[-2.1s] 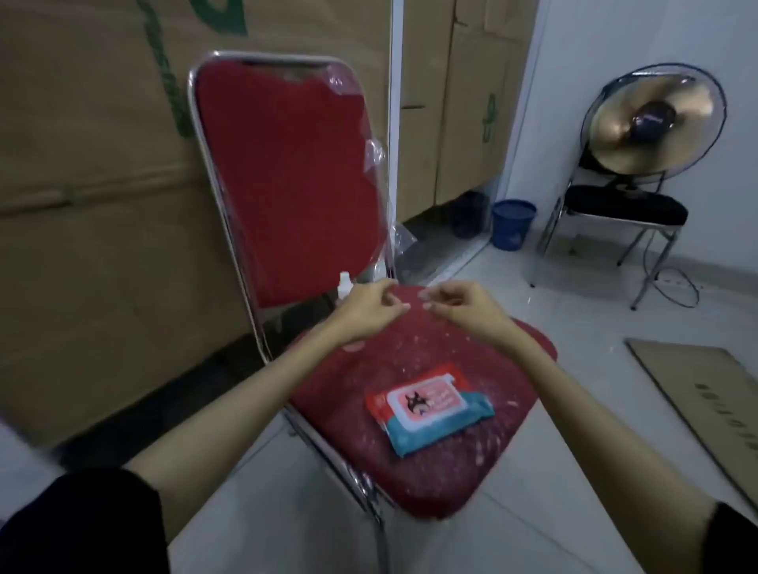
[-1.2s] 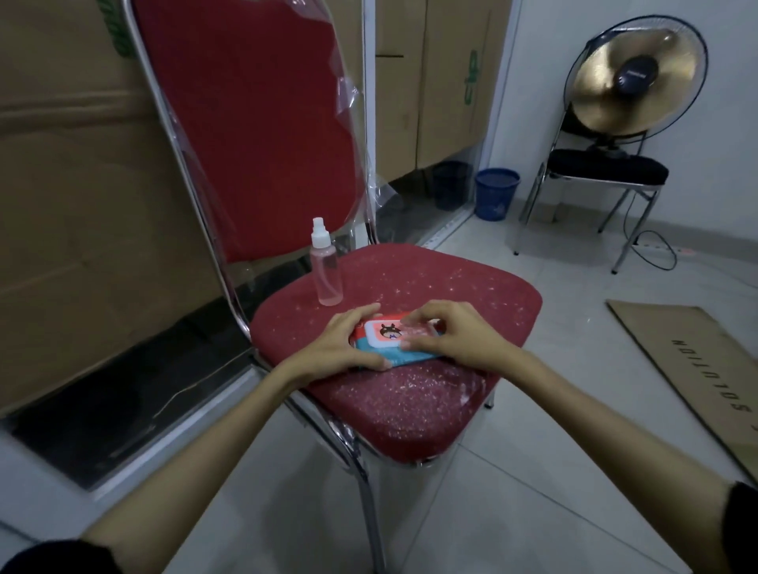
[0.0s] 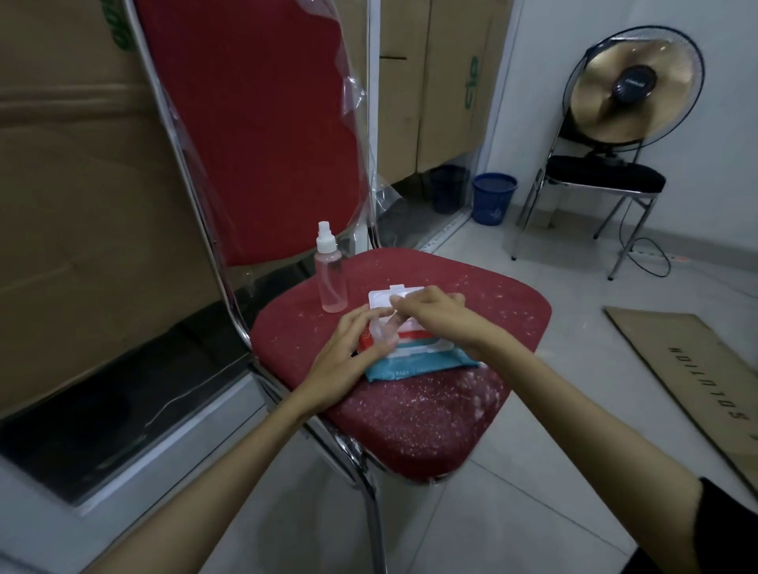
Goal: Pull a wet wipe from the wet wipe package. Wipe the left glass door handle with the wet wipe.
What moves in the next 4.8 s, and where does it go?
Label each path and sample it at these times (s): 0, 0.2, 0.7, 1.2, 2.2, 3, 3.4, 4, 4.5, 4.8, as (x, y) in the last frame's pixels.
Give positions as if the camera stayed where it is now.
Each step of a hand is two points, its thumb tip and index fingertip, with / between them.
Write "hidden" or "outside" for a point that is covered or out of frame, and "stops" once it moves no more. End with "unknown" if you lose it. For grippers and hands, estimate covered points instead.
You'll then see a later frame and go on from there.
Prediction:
red and teal wet wipe package: (413, 350) (414, 350) (411, 352) (411, 353) (426, 357) (414, 301) (414, 301) hidden hidden hidden
white wet wipe: hidden hidden (402, 334) (403, 325) (463, 295) (374, 154) outside hidden hidden hidden
left hand: (395, 338)/(398, 313) (387, 334)/(390, 334) (385, 342)/(392, 323) (385, 343)/(392, 325) (406, 324)/(401, 289) (352, 133)/(358, 143) unknown
right hand: (385, 297)/(387, 330) (396, 334)/(403, 336) (400, 331)/(403, 334) (405, 321)/(406, 325) (468, 295)/(463, 305) (387, 156)/(380, 160) outside unknown

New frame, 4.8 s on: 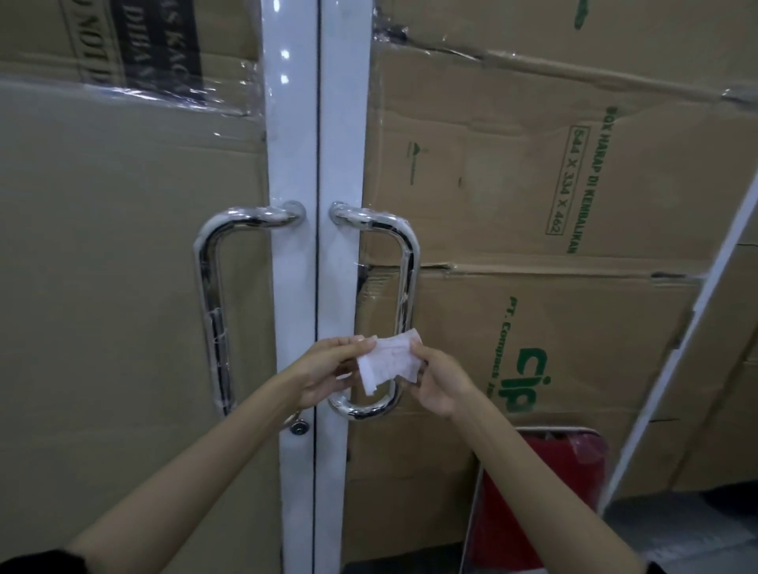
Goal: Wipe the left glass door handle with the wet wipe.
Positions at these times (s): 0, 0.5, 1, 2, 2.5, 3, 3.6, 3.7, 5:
white wet wipe: (388, 361) (317, 371) (274, 276) (290, 197) (275, 215) (281, 207) (300, 215) (294, 230) (295, 223)
left hand: (377, 344)/(380, 347) (321, 354)/(304, 361) (252, 248)/(247, 250) (234, 176)/(228, 164) (237, 180)/(237, 171) (214, 185)/(218, 175) (216, 186)/(221, 175) (217, 190)/(220, 179) (203, 176)/(219, 173)
right hand: (406, 344)/(393, 348) (328, 345)/(298, 360) (304, 263)/(288, 267) (286, 188)/(296, 214) (266, 218)/(261, 201) (279, 203)/(269, 197) (285, 205)/(275, 204) (298, 215)/(283, 209) (305, 211)/(302, 201)

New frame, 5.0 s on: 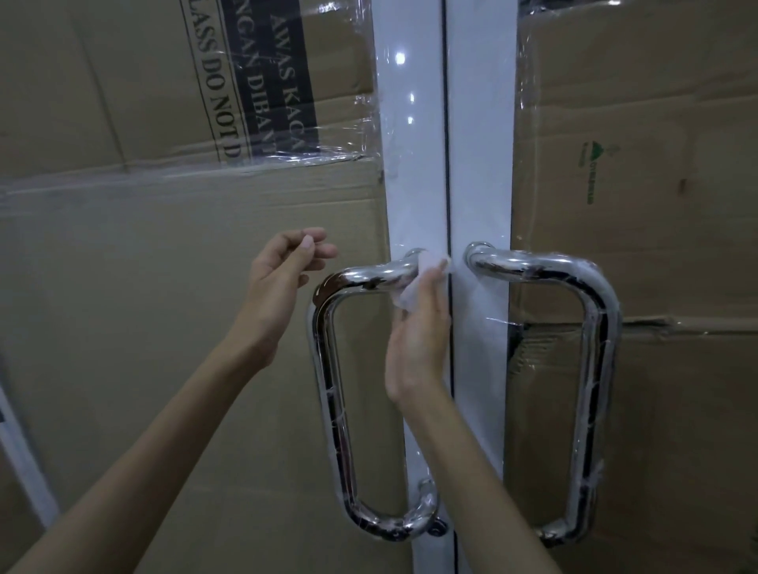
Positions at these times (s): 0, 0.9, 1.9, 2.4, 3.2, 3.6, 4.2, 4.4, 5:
white wet wipe: (419, 279) (328, 284) (302, 278) (303, 285) (301, 266) (328, 298) (308, 303) (304, 319) (316, 293)
left hand: (310, 238)/(327, 232) (281, 259)/(290, 245) (280, 255)/(293, 242) (265, 236)/(319, 254) (288, 254)/(291, 247) (325, 278)/(315, 275) (300, 285)/(308, 282) (300, 296)/(311, 295) (306, 293)/(334, 279)
right hand: (432, 265)/(428, 249) (346, 284)/(324, 272) (325, 270)/(305, 265) (294, 242)/(299, 235) (338, 210)/(331, 197) (361, 233)/(350, 232) (353, 243)/(338, 243) (353, 246)/(339, 247) (352, 254)/(341, 257)

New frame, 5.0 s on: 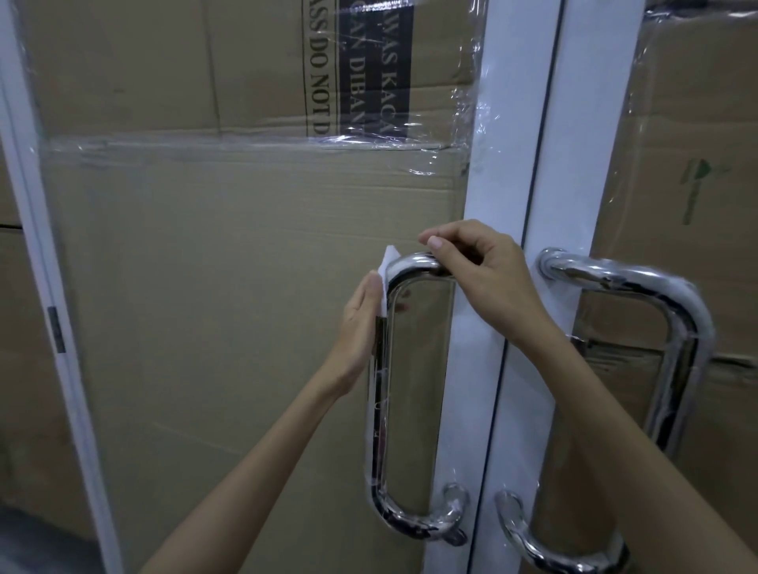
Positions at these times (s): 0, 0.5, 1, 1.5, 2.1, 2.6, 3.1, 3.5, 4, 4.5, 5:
white wet wipe: (386, 272) (389, 273) (402, 309) (373, 316) (364, 316) (394, 331) (447, 320) (405, 357) (395, 346) (390, 359) (399, 363)
left hand: (377, 271)/(404, 262) (386, 290)/(391, 258) (372, 289)/(410, 310) (376, 314)/(393, 303) (367, 329)/(390, 331) (382, 350)/(392, 313) (347, 350)/(368, 326) (320, 336)/(346, 321) (335, 312)/(361, 297) (334, 309)/(359, 301) (329, 327)/(352, 318)
right hand: (433, 238)/(420, 239) (447, 251)/(440, 233) (471, 332)/(464, 310) (462, 340)/(452, 323) (442, 348)/(427, 335) (399, 349)/(377, 337) (466, 313)/(464, 315) (399, 356)/(395, 366) (388, 360)/(375, 365) (397, 352)/(369, 361) (410, 357)/(382, 355)

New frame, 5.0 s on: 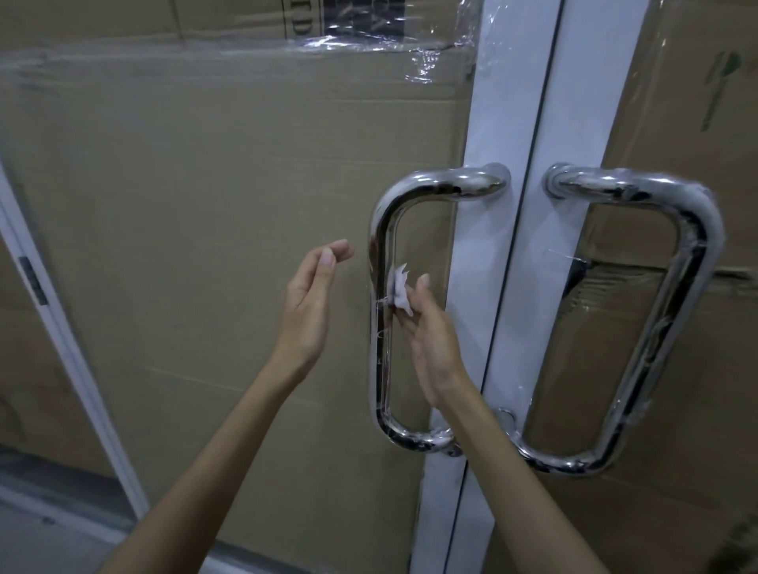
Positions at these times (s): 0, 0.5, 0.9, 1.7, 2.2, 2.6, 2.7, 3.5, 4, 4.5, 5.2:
white wet wipe: (402, 291) (374, 307) (373, 312) (366, 313) (370, 261) (370, 268) (373, 269) (392, 326) (385, 343) (397, 351) (381, 386)
left hand: (329, 255)/(351, 246) (324, 266)/(344, 259) (328, 267)/(338, 253) (327, 306)/(340, 291) (340, 307)/(352, 296) (330, 313)/(341, 300) (335, 314)/(346, 300) (344, 323)/(347, 305) (333, 338)/(337, 321) (340, 336)/(345, 318) (383, 362)/(394, 358)
right hand: (413, 284)/(384, 284) (397, 289)/(364, 306) (395, 324)/(373, 299) (387, 300)/(369, 300) (387, 249)/(368, 249) (390, 269)/(366, 254) (380, 283)/(373, 253) (391, 321)/(367, 327) (379, 344)/(373, 338) (402, 347)/(397, 379) (392, 365)/(368, 375)

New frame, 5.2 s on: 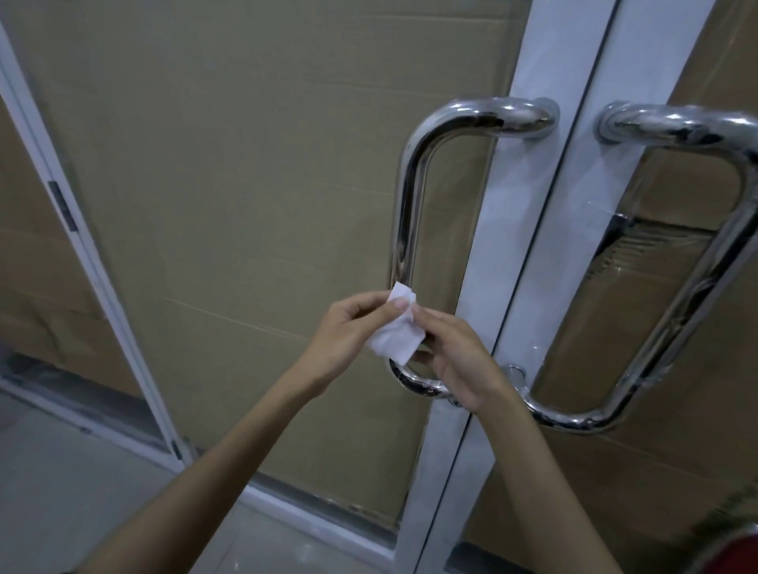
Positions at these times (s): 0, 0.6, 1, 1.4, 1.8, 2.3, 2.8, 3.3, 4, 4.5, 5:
white wet wipe: (398, 327) (344, 266) (380, 302) (385, 315) (388, 314) (379, 296) (384, 278) (379, 302) (409, 333) (407, 303) (400, 316)
left hand: (402, 302)/(413, 301) (336, 252)/(345, 259) (383, 293)/(388, 289) (390, 306)/(404, 299) (392, 307)/(401, 301) (389, 276)/(405, 276) (386, 266)/(404, 269) (382, 307)/(397, 320) (398, 353)/(411, 321) (350, 334)/(358, 311) (347, 317)/(351, 298)
right hand: (410, 308)/(386, 316) (421, 303)/(405, 301) (454, 297)/(438, 291) (445, 302)/(430, 297) (444, 291)/(428, 286) (452, 300)/(435, 295) (440, 301)/(423, 295) (452, 319)/(435, 313) (404, 334)/(400, 343) (408, 313)/(402, 298) (394, 345)/(390, 314)

